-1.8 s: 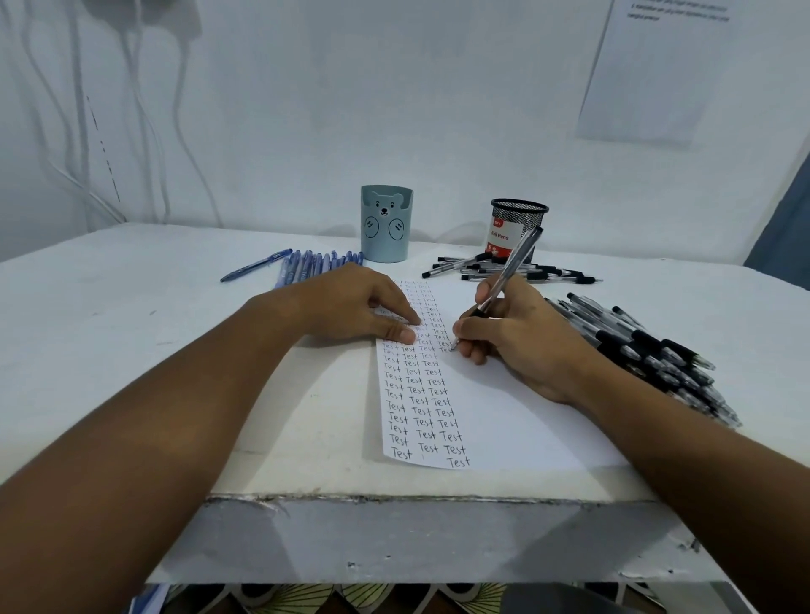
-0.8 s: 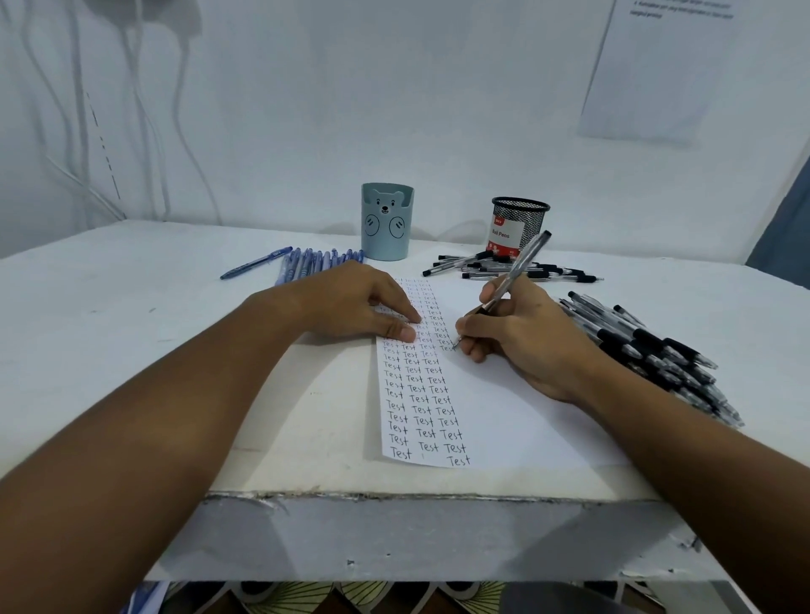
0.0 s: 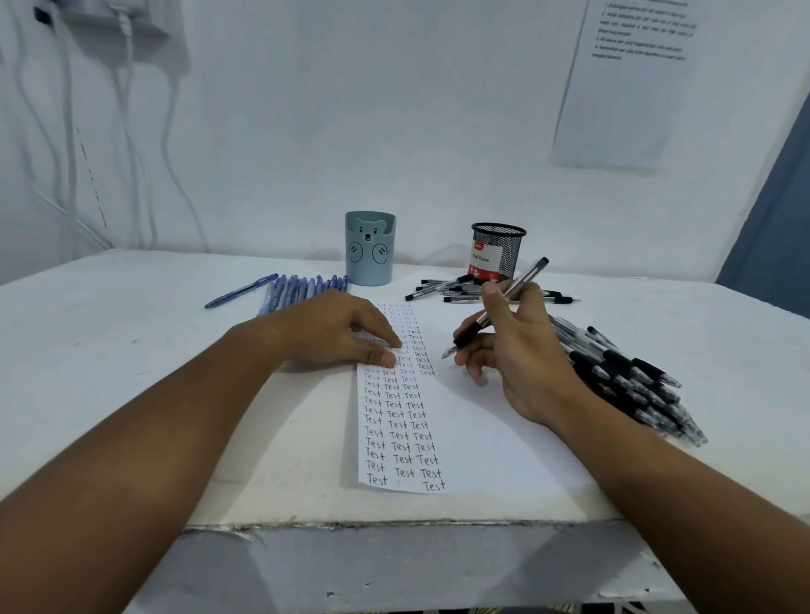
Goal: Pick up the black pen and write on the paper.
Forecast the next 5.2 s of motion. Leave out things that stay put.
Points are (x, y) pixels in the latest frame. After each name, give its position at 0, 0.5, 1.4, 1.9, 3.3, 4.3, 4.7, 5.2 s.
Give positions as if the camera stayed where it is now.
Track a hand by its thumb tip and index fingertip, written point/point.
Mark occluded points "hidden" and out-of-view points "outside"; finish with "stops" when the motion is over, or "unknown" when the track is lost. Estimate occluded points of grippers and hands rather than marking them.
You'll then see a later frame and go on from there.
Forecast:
clear pen with black grip: (497, 306) (531, 251) hidden hidden hidden hidden hidden hidden
clear pen with black grip: hidden hidden hidden hidden (496, 289) (480, 307) (475, 314) (473, 318)
left hand: (398, 360)/(406, 343) (399, 361)/(407, 347) (398, 359)/(407, 344) (386, 350)/(397, 338) (394, 396)/(412, 340) stops
right hand: (489, 283)/(491, 296) (519, 231)/(513, 257) (539, 340)/(564, 327) (518, 288)/(512, 280) (493, 278)/(485, 226) (444, 327)/(465, 299) (434, 359)/(458, 326) (431, 360)/(455, 329)

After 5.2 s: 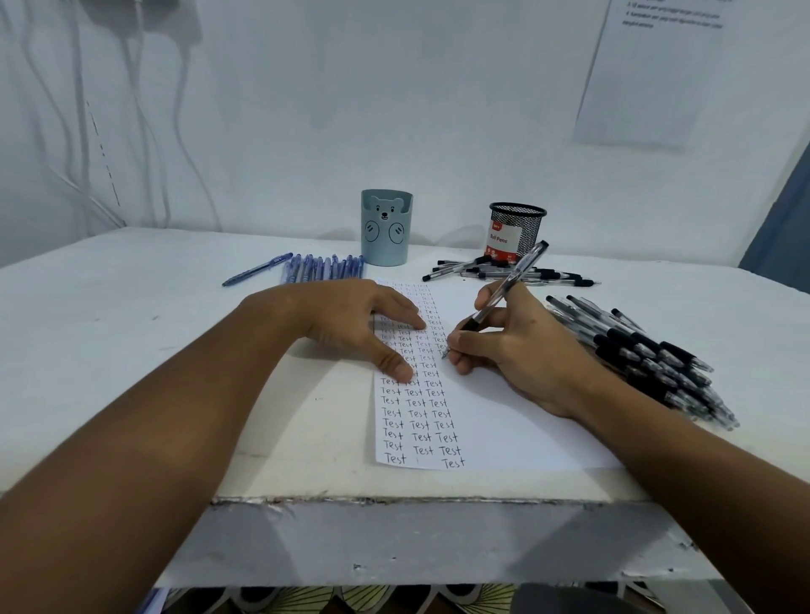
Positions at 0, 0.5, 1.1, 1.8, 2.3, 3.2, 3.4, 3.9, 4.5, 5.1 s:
clear pen with black grip: (497, 297) (500, 298) (499, 297) (510, 297) (504, 297) (546, 298) (539, 309) (584, 265) hidden hidden
left hand: (416, 377)/(430, 327) (412, 377)/(429, 327) (417, 379)/(431, 328) (413, 376)/(431, 329) (414, 379)/(431, 327) (411, 377)/(432, 326) (412, 377)/(431, 326) (415, 379)/(432, 327) (415, 377)/(432, 327) (416, 339)/(423, 321)
right hand: (453, 340)/(479, 308) (454, 342)/(480, 309) (455, 342)/(480, 310) (466, 340)/(491, 307) (463, 343)/(485, 307) (565, 245)/(527, 294) (554, 251)/(525, 269) (548, 230)/(552, 231) (592, 296)/(577, 287) (586, 270)/(580, 276)

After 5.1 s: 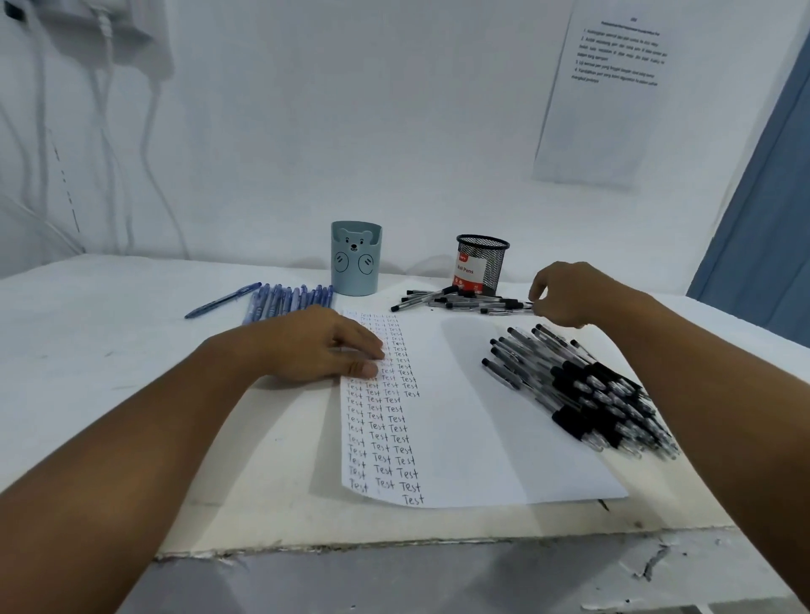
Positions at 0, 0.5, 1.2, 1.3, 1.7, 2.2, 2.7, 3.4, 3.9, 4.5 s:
clear pen with black grip: hidden hidden hidden hidden (487, 264) (505, 298) (491, 303) (470, 338) (464, 340) (463, 338)
left hand: (381, 374)/(390, 354) (370, 359)/(377, 350) (370, 359)/(378, 351) (369, 359)/(378, 351) (373, 361)/(379, 351) (372, 364)/(376, 354) (377, 389)/(386, 360) (376, 402)/(393, 360) (381, 405)/(400, 375) (382, 405)/(399, 373)
right hand: (545, 302)/(540, 307) (517, 304)/(507, 303) (515, 319)/(501, 313) (516, 319)/(503, 314) (476, 254)/(467, 243) (507, 254)/(510, 227) (487, 276)/(493, 258) (429, 364)/(449, 342) (422, 383)/(441, 351) (420, 381)/(439, 353)

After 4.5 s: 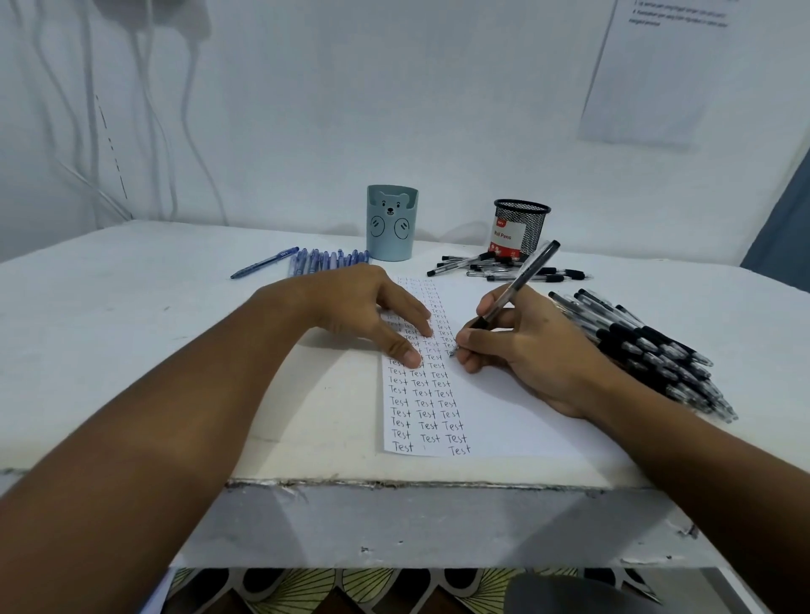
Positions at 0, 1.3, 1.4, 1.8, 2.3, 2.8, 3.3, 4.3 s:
clear pen with black grip: (506, 296) (509, 295) (511, 293) (516, 296) (518, 298) (532, 288) (546, 285) (627, 281)
right hand: (462, 339)/(481, 311) (467, 341)/(485, 309) (467, 342)/(486, 312) (471, 341)/(490, 308) (471, 341)/(490, 308) (517, 261)/(511, 297) (548, 258)/(523, 296) (586, 280)/(569, 247)

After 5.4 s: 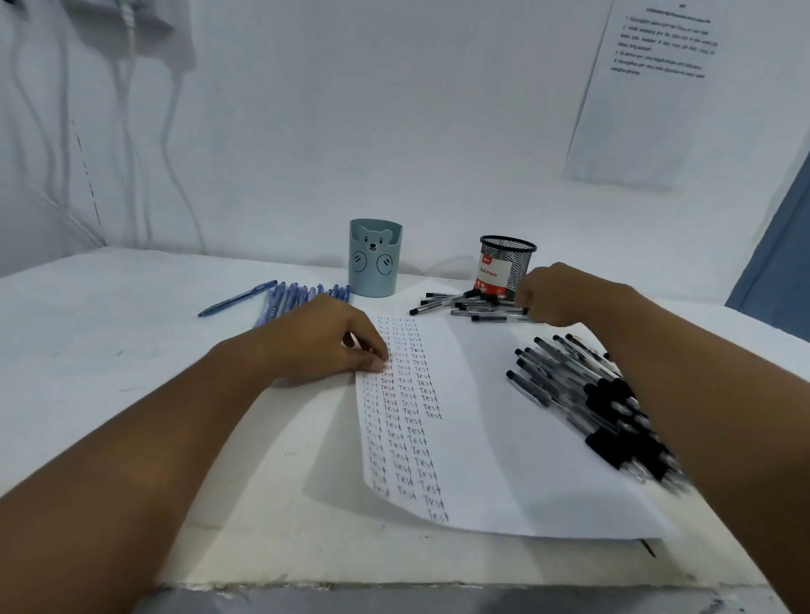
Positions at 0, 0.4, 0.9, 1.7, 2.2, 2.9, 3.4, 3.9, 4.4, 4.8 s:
clear pen with black grip: hidden hidden (502, 302) (514, 311) (521, 320) (497, 309) (489, 352) (493, 356) stops
left hand: (385, 368)/(394, 357) (394, 381)/(393, 362) (395, 380)/(396, 364) (399, 409)/(405, 365) (394, 425)/(408, 366) (388, 437)/(411, 370) (393, 444)/(425, 375) stops
right hand: (534, 306)/(526, 305) (508, 321)/(501, 305) (497, 297)/(503, 296) (503, 292)/(512, 237) (515, 293)/(518, 255) (499, 277)/(490, 294) (445, 397)/(463, 361) (445, 403)/(462, 372) (445, 402)/(463, 375) (449, 398)/(467, 367)

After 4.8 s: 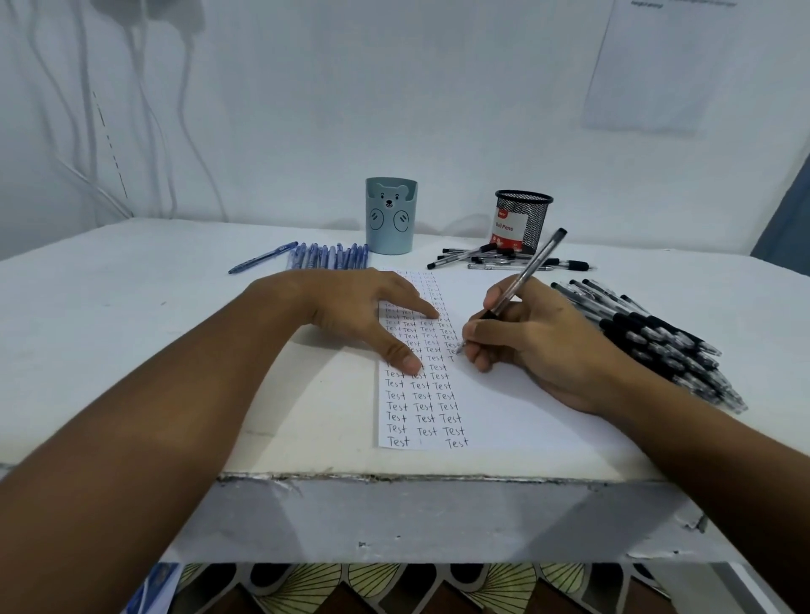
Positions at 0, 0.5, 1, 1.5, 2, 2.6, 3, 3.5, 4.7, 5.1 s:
clear pen with black grip: (513, 290) (515, 288) (517, 290) (514, 286) (525, 287) (544, 291) (584, 234) (624, 297) hidden hidden
left hand: (421, 368)/(445, 317) (420, 369)/(444, 319) (423, 372)/(446, 319) (422, 371)/(445, 319) (420, 368)/(446, 317) (418, 367)/(447, 319) (421, 365)/(446, 316) (419, 368)/(448, 319) (405, 306)/(414, 303) (407, 307)/(415, 306)
right hand: (468, 333)/(485, 304) (470, 334)/(487, 308) (473, 336)/(492, 306) (469, 334)/(486, 308) (481, 324)/(502, 300) (543, 252)/(519, 270) (561, 206)/(569, 232) (614, 286)/(609, 289) (520, 263)/(522, 257) (531, 259)/(523, 259)

